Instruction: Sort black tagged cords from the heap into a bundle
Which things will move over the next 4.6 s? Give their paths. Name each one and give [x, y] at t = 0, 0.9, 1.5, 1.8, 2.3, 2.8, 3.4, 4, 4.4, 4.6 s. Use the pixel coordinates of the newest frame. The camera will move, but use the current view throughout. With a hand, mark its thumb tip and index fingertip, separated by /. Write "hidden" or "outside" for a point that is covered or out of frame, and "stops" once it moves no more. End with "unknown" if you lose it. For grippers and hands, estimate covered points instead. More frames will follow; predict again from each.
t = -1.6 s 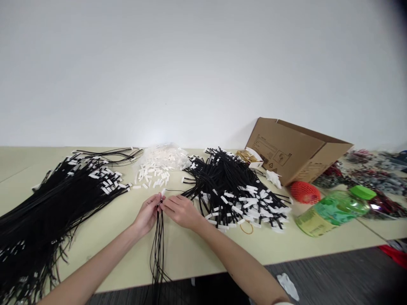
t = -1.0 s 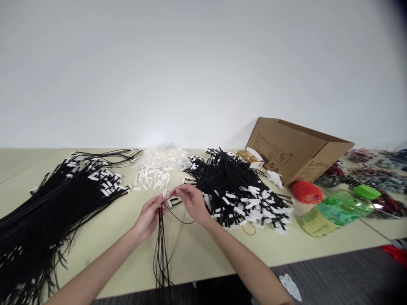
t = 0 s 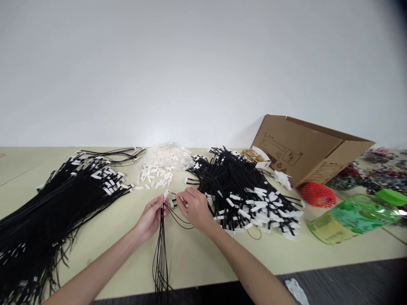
right hand: [178, 197]/[177, 202] [180, 197]/[180, 203] [180, 195]/[178, 196] [187, 190]/[183, 189] [184, 189]/[183, 187] [183, 190]/[182, 195] [176, 198]/[174, 195] [174, 202]/[175, 207] [176, 200]/[176, 205] [177, 199]/[177, 205]

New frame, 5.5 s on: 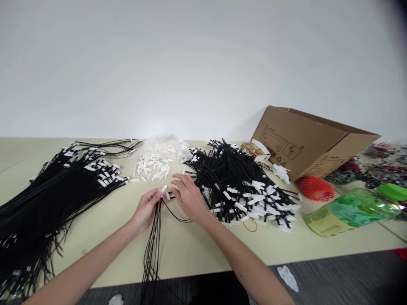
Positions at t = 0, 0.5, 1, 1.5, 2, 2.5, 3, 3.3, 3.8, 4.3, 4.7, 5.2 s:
left hand: [164, 190]/[166, 198] [159, 188]/[162, 193] [161, 190]/[164, 197] [161, 190]/[164, 197] [161, 190]/[165, 197] [163, 192]/[165, 199] [166, 194]/[167, 202] [163, 190]/[166, 196] [159, 188]/[160, 191] [161, 190]/[162, 192] [158, 188]/[160, 191] [154, 189]/[158, 191]
right hand: [174, 187]/[171, 185] [180, 182]/[177, 184] [171, 192]/[169, 199] [171, 192]/[170, 200] [171, 192]/[170, 199] [171, 192]/[172, 196] [172, 194]/[171, 202] [172, 191]/[170, 188] [164, 201]/[161, 201] [164, 204]/[162, 204] [167, 194]/[162, 196] [215, 160]/[211, 159]

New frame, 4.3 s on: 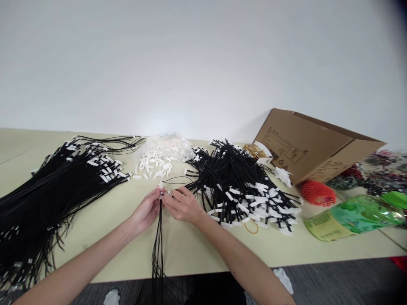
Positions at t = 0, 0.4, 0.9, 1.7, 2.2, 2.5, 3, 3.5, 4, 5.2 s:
bunch of black cords with white connector: [160, 220] [159, 218] [158, 217] [157, 220] [157, 219] [157, 220] [156, 220] [158, 223] [156, 222] [150, 216]
left hand: [163, 187]/[165, 190] [161, 186]/[163, 189] [157, 186]/[160, 188] [161, 187]/[164, 191] [163, 186]/[164, 191] [162, 187]/[164, 191] [162, 188]/[165, 193] [168, 192]/[170, 197] [162, 188]/[166, 191] [156, 184]/[160, 190]
right hand: [166, 202]/[164, 202] [171, 192]/[165, 193] [220, 160]/[215, 159] [174, 190]/[175, 193] [173, 190]/[174, 194] [174, 190]/[176, 195] [172, 191]/[175, 196] [173, 193]/[169, 196] [167, 203]/[160, 204] [213, 162]/[210, 159]

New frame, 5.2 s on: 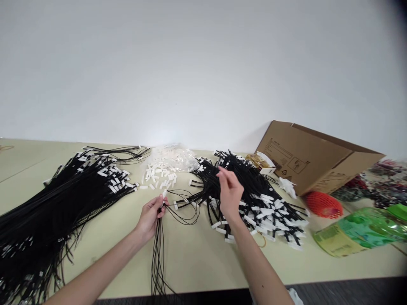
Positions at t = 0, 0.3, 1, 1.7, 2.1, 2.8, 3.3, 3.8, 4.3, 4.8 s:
bunch of black cords with white connector: [160, 228] [161, 228] [162, 229] [163, 230] [163, 232] [166, 232] [168, 229] [163, 230] [161, 227] [165, 231]
left hand: [165, 195]/[168, 201] [166, 196]/[169, 203] [168, 198]/[170, 204] [173, 202]/[174, 210] [174, 202]/[175, 211] [164, 195]/[166, 198] [165, 196]/[168, 198] [163, 196]/[165, 198] [164, 196]/[167, 200] [168, 198]/[171, 203]
right hand: [220, 174]/[217, 171] [183, 199]/[181, 203] [181, 201]/[181, 208] [181, 204]/[177, 208] [181, 205]/[179, 209] [173, 211]/[166, 209] [170, 212]/[166, 210] [186, 198]/[181, 198] [197, 189]/[193, 189] [178, 202]/[179, 205]

